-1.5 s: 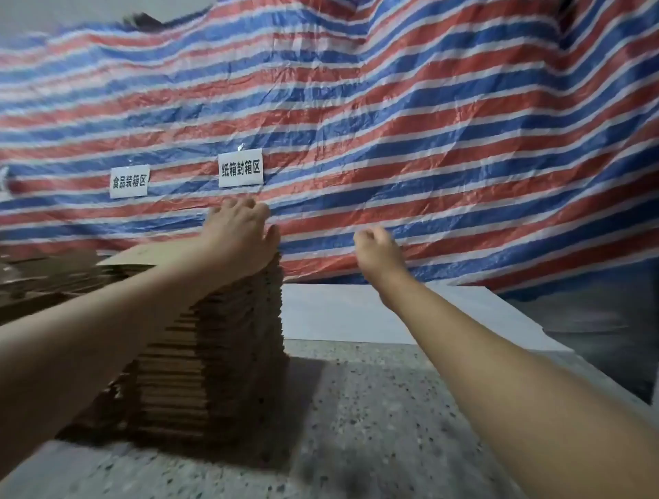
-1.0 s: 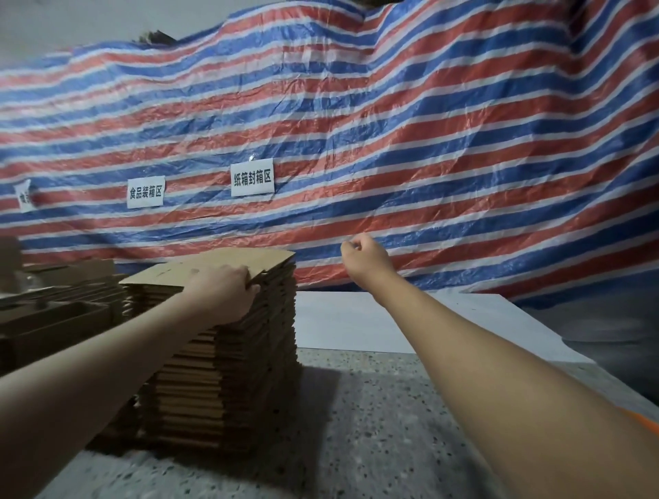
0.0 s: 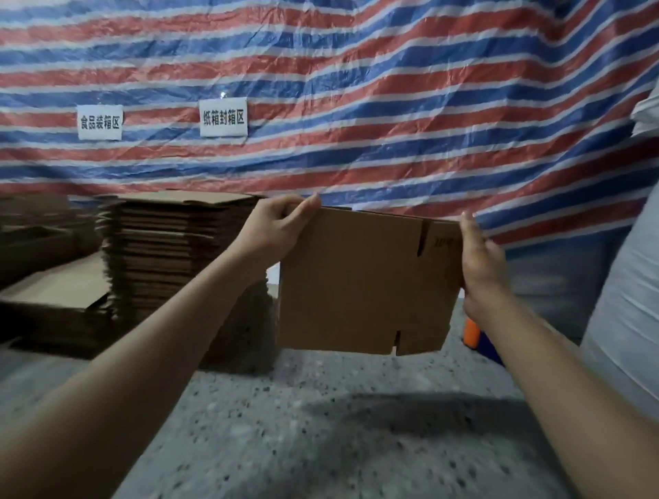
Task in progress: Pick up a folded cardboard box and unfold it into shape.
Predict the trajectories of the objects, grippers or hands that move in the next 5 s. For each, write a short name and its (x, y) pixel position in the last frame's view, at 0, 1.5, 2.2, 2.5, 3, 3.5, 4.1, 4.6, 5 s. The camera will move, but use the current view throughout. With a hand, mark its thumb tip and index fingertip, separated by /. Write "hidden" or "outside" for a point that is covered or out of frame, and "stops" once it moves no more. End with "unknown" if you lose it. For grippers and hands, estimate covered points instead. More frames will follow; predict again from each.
small brown cardboard box: (366, 280) (365, 332) (385, 333) (386, 313) (385, 311) (383, 310) (381, 308) (382, 306) (387, 304)
left hand: (318, 194)/(309, 224) (323, 260)/(340, 260) (328, 268)/(352, 286) (333, 254)/(356, 272) (340, 262)/(356, 271) (336, 258)/(338, 260) (332, 259)/(341, 257) (343, 262)/(358, 273) (346, 260)/(349, 264)
right hand: (466, 209)/(446, 233) (437, 257)/(417, 272) (456, 259)/(412, 279) (454, 252)/(415, 267) (444, 264)/(414, 272) (444, 263)/(413, 272) (434, 258)/(421, 251) (438, 252)/(421, 245) (441, 254)/(416, 252)

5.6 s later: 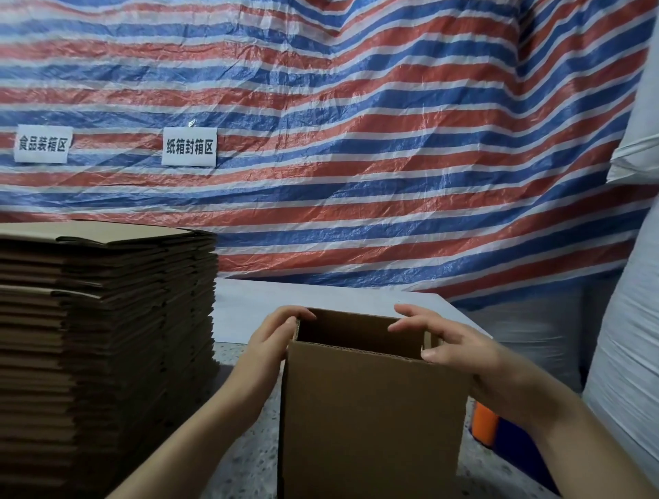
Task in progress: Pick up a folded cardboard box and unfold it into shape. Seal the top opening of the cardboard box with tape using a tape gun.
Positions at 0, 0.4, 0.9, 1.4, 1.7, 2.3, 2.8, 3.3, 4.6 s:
small brown cardboard box: (373, 412) (371, 409) (365, 407) (366, 405) (365, 412) (366, 417) (365, 423) (363, 434) (365, 441)
orange and blue tape gun: (520, 444) (520, 444) (520, 444) (520, 444) (520, 444) (520, 444) (520, 444) (520, 444) (527, 415)
left hand: (295, 315)/(319, 316) (314, 350)/(299, 302) (314, 345)/(327, 324) (291, 314)/(325, 345) (316, 338)/(319, 339) (315, 342)/(306, 298) (311, 350)/(321, 349) (325, 332)/(345, 334) (369, 384)/(371, 345)
right hand: (421, 356)/(389, 327) (436, 309)/(401, 305) (398, 363)/(381, 348) (414, 337)/(401, 360) (428, 326)/(395, 350) (417, 351)/(421, 300) (414, 347)/(402, 335) (414, 353)/(400, 344) (500, 400)/(526, 419)

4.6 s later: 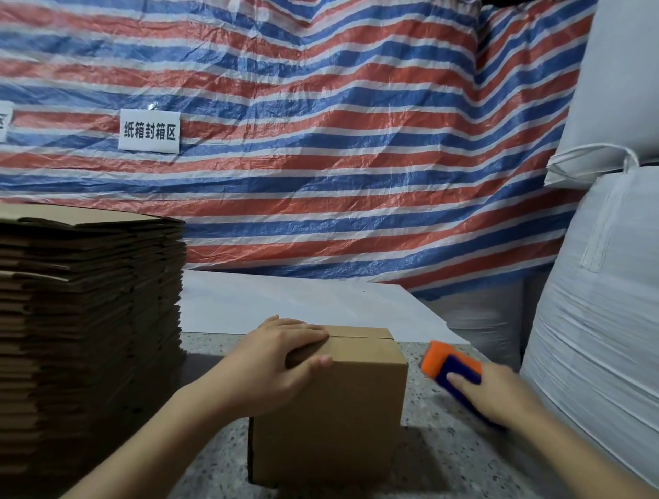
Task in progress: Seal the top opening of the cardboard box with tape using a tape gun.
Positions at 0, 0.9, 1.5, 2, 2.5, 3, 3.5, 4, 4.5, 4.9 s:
orange and blue tape gun: (468, 384) (354, 287) (341, 291) (379, 296) (369, 301) (363, 302) (364, 302) (364, 302) (366, 302) (374, 302)
left hand: (334, 356)/(336, 324) (266, 274)/(295, 294) (277, 292)/(294, 295) (263, 299)/(270, 308) (263, 302)/(249, 337) (263, 318)/(249, 352) (265, 333)/(257, 364) (236, 333)/(249, 340) (285, 330)/(264, 293) (293, 337)/(294, 315)
right hand: (447, 372)/(468, 387) (333, 247)/(344, 274) (316, 253)/(331, 276) (341, 262)/(364, 283) (326, 277)/(361, 289) (319, 283)/(355, 292) (317, 285)/(350, 294) (315, 289)/(348, 296) (317, 286)/(348, 294) (324, 283)/(362, 294)

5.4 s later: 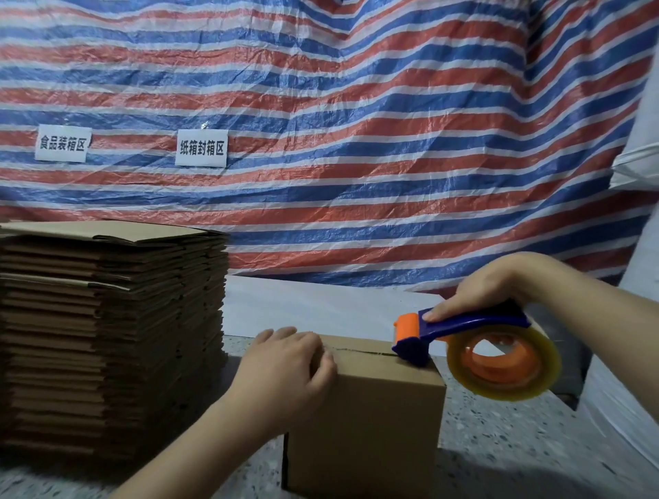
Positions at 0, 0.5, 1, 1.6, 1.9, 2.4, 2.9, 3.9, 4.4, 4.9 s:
small brown cardboard box: (364, 417) (364, 417) (361, 413) (360, 417) (362, 417) (361, 418) (361, 419) (359, 388) (338, 433) (320, 338)
orange and blue tape gun: (482, 349) (503, 346) (524, 370) (529, 417) (508, 430) (535, 443) stops
left hand: (335, 347)/(320, 355) (411, 391)/(369, 353) (456, 405)/(428, 340) (452, 399)/(428, 357) (455, 397)/(439, 347) (450, 396)/(433, 351) (442, 405)/(429, 341) (298, 294)/(303, 322) (272, 358)/(275, 393) (282, 319)/(276, 328)
right hand: (424, 324)/(464, 335) (446, 321)/(480, 331) (462, 338)/(498, 351) (486, 411)/(517, 389) (467, 424)/(500, 428) (436, 350)/(419, 389) (439, 361)/(424, 365) (414, 324)/(409, 369) (416, 356)/(404, 419) (353, 333)/(361, 342)

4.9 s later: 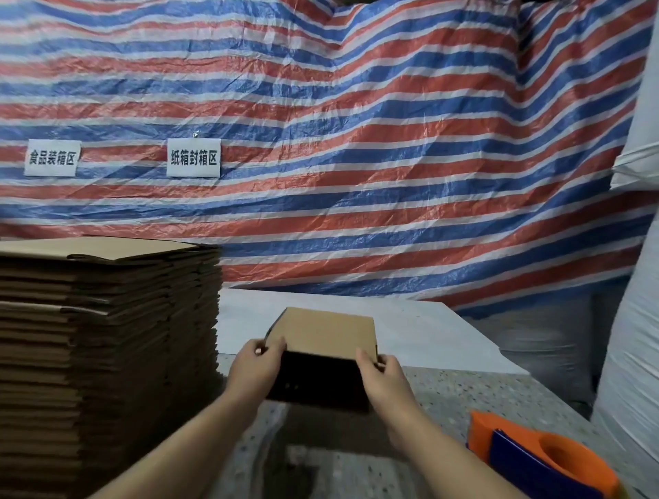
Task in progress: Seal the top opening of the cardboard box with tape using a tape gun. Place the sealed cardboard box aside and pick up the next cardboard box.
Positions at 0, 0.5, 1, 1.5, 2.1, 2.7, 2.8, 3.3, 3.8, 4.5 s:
small brown cardboard box: (321, 357) (298, 327) stops
small brown cardboard box: (98, 248) (98, 248) (98, 248) (106, 249) (216, 210) (365, 300) (366, 328) (364, 401) (364, 434) (359, 438)
left hand: (279, 337)/(273, 346) (268, 312)/(266, 323) (295, 285)/(293, 283) (155, 256)/(135, 246) (151, 157)/(165, 162) (291, 172)/(278, 204) (283, 200)/(279, 237) (295, 297)/(285, 318) (293, 340)/(280, 352) (296, 345)/(260, 355)
right hand: (357, 350)/(365, 359) (321, 320)/(322, 327) (330, 294)/(331, 308) (347, 266)/(358, 293) (354, 231)/(367, 252) (497, 188)/(472, 223) (486, 218)/(469, 253) (464, 304)/(446, 331) (451, 345)/(432, 368) (471, 347)/(426, 373)

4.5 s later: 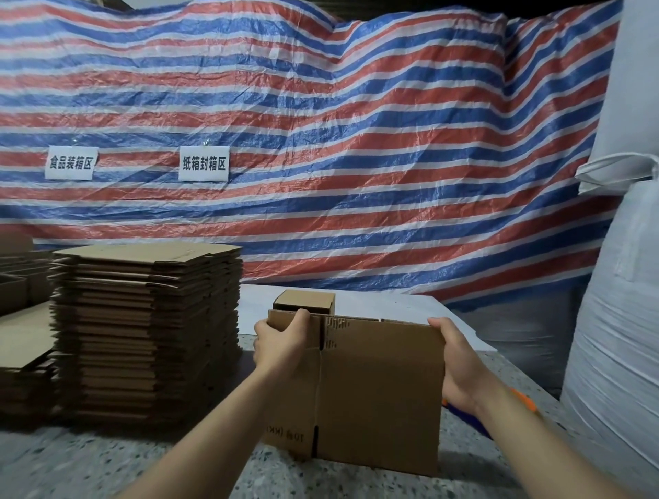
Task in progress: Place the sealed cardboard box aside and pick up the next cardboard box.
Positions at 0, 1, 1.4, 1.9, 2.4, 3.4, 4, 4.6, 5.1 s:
small brown cardboard box: (352, 392) (357, 400) (355, 404) (356, 402) (355, 404) (355, 409) (355, 417) (352, 414) (349, 417)
left hand: (305, 310)/(277, 321) (308, 324)/(331, 350) (313, 333)/(330, 352) (309, 334)/(322, 329) (310, 335)/(321, 325) (310, 343)/(309, 326) (308, 342)/(319, 330) (396, 356)/(380, 325) (396, 373)/(381, 338)
right hand: (429, 312)/(397, 330) (426, 338)/(388, 351) (431, 345)/(393, 351) (434, 342)/(391, 345) (405, 350)/(394, 372) (398, 352)/(405, 339) (402, 351)/(405, 327) (402, 353)/(401, 343) (469, 367)/(478, 362)

